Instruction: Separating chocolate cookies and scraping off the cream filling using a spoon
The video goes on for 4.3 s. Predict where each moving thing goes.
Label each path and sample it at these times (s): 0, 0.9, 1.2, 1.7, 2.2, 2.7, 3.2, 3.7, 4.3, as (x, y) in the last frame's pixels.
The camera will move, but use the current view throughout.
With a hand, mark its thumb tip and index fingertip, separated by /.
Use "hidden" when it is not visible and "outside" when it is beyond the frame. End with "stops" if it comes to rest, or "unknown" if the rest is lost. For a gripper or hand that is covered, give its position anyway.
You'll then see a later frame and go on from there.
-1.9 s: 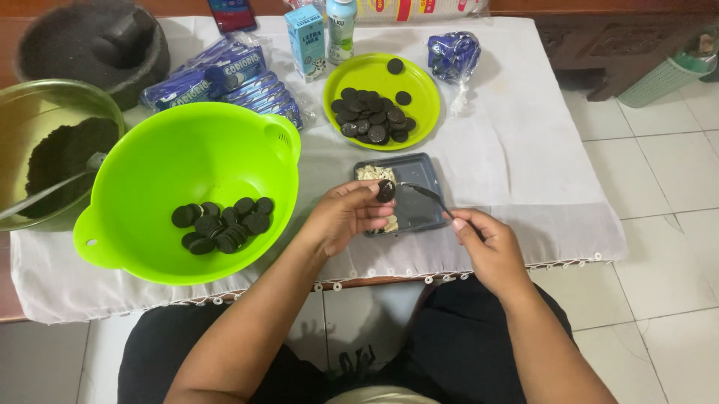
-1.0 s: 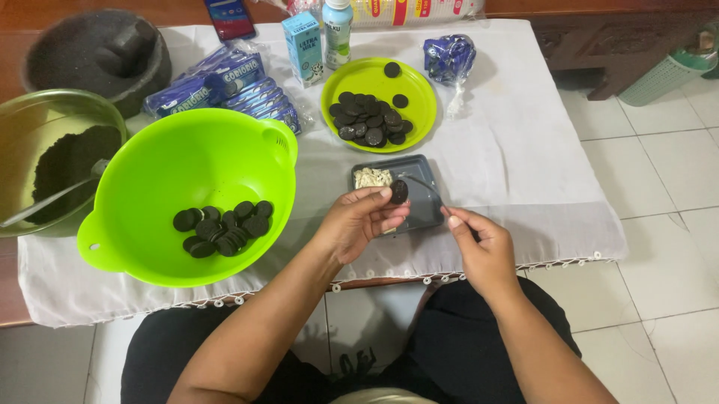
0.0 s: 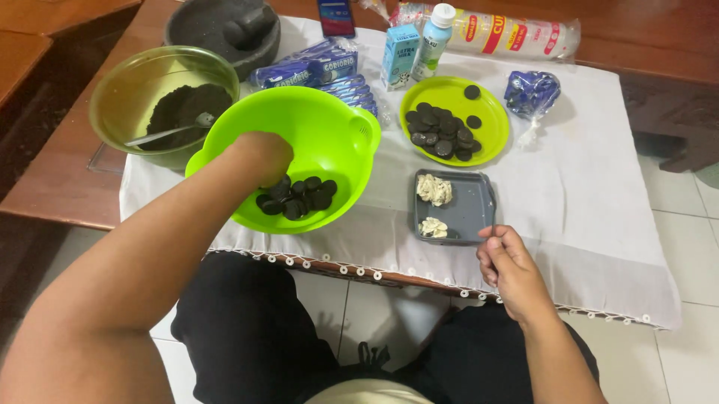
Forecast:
metal spoon: (493, 215) (512, 204) (488, 212) (514, 206) (520, 198) (527, 196) (468, 210) stops
chocolate sandwich cookie: hidden (462, 214) (459, 218) (469, 216) (478, 216) (458, 202) (438, 189) (445, 193) (435, 185)
left hand: (314, 142)/(324, 123) (465, 226)/(458, 210) (459, 225)/(454, 213) (458, 227)/(458, 213) (464, 229)/(467, 212) (465, 122)/(450, 118) (448, 196)/(436, 165) (456, 212)/(442, 180) (449, 205)/(435, 175)
right hand: (494, 237)/(482, 233) (480, 230)/(481, 219) (465, 234)/(468, 225) (482, 222)/(482, 217) (491, 221)/(490, 217) (516, 217)/(505, 207) (481, 237)/(467, 231) (476, 238)/(462, 233) (480, 243)/(465, 238)

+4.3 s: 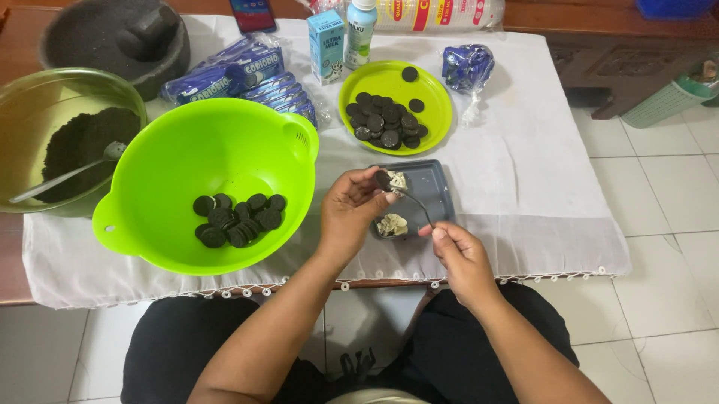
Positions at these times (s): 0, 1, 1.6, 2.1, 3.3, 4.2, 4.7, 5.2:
metal spoon: (421, 205) (423, 234) (434, 228) (459, 199) (449, 193) (464, 182) (453, 168) (436, 181)
chocolate sandwich cookie: (382, 181) (397, 208) (375, 219) (394, 159) hidden hidden hidden hidden
left hand: (399, 199)/(380, 170) (402, 216)/(395, 198) (377, 232)/(376, 212) (399, 169)/(387, 164) (197, 186)/(196, 186) (234, 167)/(225, 151) (406, 191)/(402, 169) (414, 195)/(404, 177)
right hand: (436, 231)/(421, 229) (445, 247)/(439, 259) (454, 240)/(444, 234) (477, 218)/(461, 213) (454, 222)/(445, 214) (459, 215)/(451, 204) (427, 192)/(429, 186) (416, 200)/(419, 194)

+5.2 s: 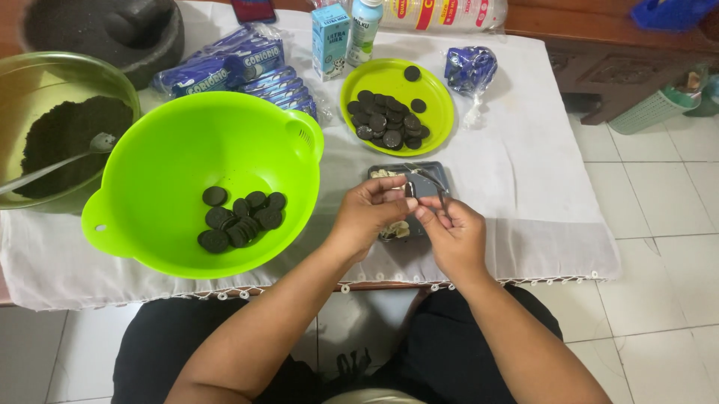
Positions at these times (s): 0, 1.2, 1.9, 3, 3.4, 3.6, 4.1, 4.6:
metal spoon: (438, 190) (428, 194) (425, 197) (431, 194) (429, 199) (432, 192) (448, 177) (500, 161)
chocolate sandwich cookie: (410, 191) (414, 224) (413, 225) (412, 223) (410, 227) (416, 217) (432, 205) (456, 181)
chocolate cookie half: hidden (383, 166) (385, 169) (395, 173) (398, 176) (405, 186) (421, 195) (399, 106)
left hand: (414, 203)/(404, 183) (391, 184)/(373, 154) (396, 186)/(378, 158) (406, 191)/(387, 161) (407, 194)/(391, 164) (412, 204)/(399, 171) (425, 213)/(416, 169) (415, 102)/(399, 82)
right hand: (416, 209)/(420, 202) (428, 226)/(426, 223) (426, 225)/(426, 222) (426, 226)/(423, 222) (421, 231)/(420, 226) (428, 219)/(425, 216) (441, 209)/(438, 208) (468, 189)/(465, 183)

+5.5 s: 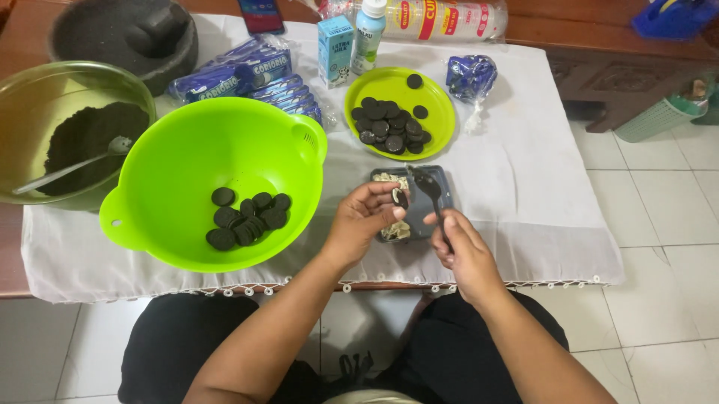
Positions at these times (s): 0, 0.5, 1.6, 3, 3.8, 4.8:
metal spoon: (436, 201) (421, 213) (430, 210) (445, 217) (444, 235) (438, 203)
chocolate sandwich cookie: (400, 199) (397, 199) (404, 200) (384, 228) (380, 223) (404, 195)
left hand: (406, 212)/(398, 181) (406, 213)/(396, 186) (409, 214)/(398, 188) (387, 243)/(388, 219) (382, 239)/(385, 217) (409, 208)/(399, 192)
right hand: (450, 217)/(427, 219) (430, 235)/(415, 235) (439, 231)/(422, 233) (467, 237)/(457, 228) (464, 249)/(454, 242) (452, 233)/(436, 217)

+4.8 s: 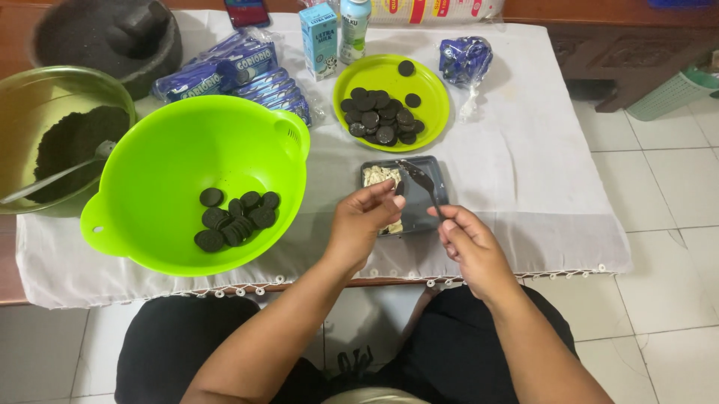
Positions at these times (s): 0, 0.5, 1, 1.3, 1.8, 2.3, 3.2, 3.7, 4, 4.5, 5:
metal spoon: (433, 195) (422, 197) (424, 197) (424, 197) (440, 203) (432, 208) (428, 218) (439, 209) (437, 209) (427, 220) (428, 205)
chocolate sandwich cookie: (398, 189) (406, 188) (402, 177) (397, 172) (392, 184) (394, 193) (388, 195) (391, 197) (396, 199) (388, 191) (379, 193)
left hand: (403, 202)/(393, 186) (417, 195)/(405, 187) (411, 181)/(400, 178) (406, 176)/(392, 170) (399, 197)/(385, 176) (401, 208)/(388, 183) (393, 207)/(384, 187) (405, 213)/(388, 187) (408, 212)/(390, 189) (400, 204)/(384, 185) (392, 205)/(372, 185)
right hand: (447, 226)/(431, 210) (441, 231)/(426, 213) (441, 234)/(425, 219) (442, 235)/(428, 221) (450, 227)/(444, 210) (450, 220)/(441, 211) (459, 226)/(447, 221) (456, 229)/(447, 218) (455, 225)/(445, 216) (452, 231)/(440, 223) (450, 230)/(433, 226)

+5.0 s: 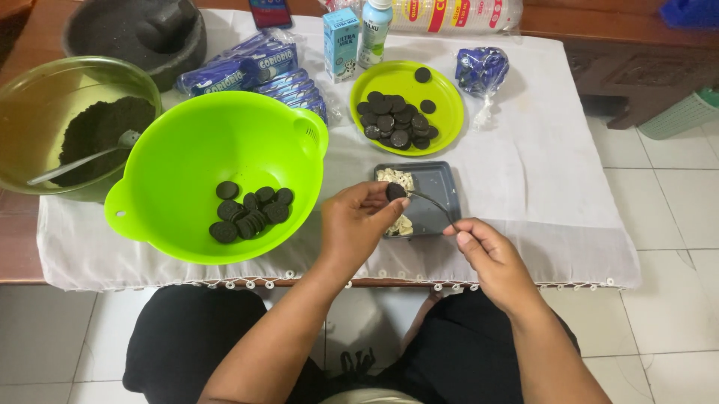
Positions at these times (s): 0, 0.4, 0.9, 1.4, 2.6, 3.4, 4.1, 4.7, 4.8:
metal spoon: (442, 208) (442, 206) (446, 230) (451, 227) (463, 190) (465, 174) (458, 180) (442, 202) (443, 204)
chocolate sandwich cookie: (395, 192) (404, 197) (385, 205) (391, 216) (450, 111) stops
chocolate sandwich cookie: hidden hidden hidden hidden hidden (399, 185) (431, 189) (426, 206) (426, 207)
left hand: (406, 205)/(387, 185) (414, 213)/(396, 188) (389, 220)/(386, 196) (393, 231)/(395, 210) (274, 152)/(276, 150) (389, 196)/(385, 182) (423, 192)/(422, 185) (430, 204)/(425, 192) (429, 204)/(422, 189)
right hand: (462, 233)/(445, 228) (462, 231)/(446, 227) (468, 244)/(460, 240) (472, 239)/(465, 237) (485, 220)/(474, 208) (465, 201)/(455, 198) (434, 204)/(436, 194) (430, 208)/(435, 209) (430, 209)/(436, 208)

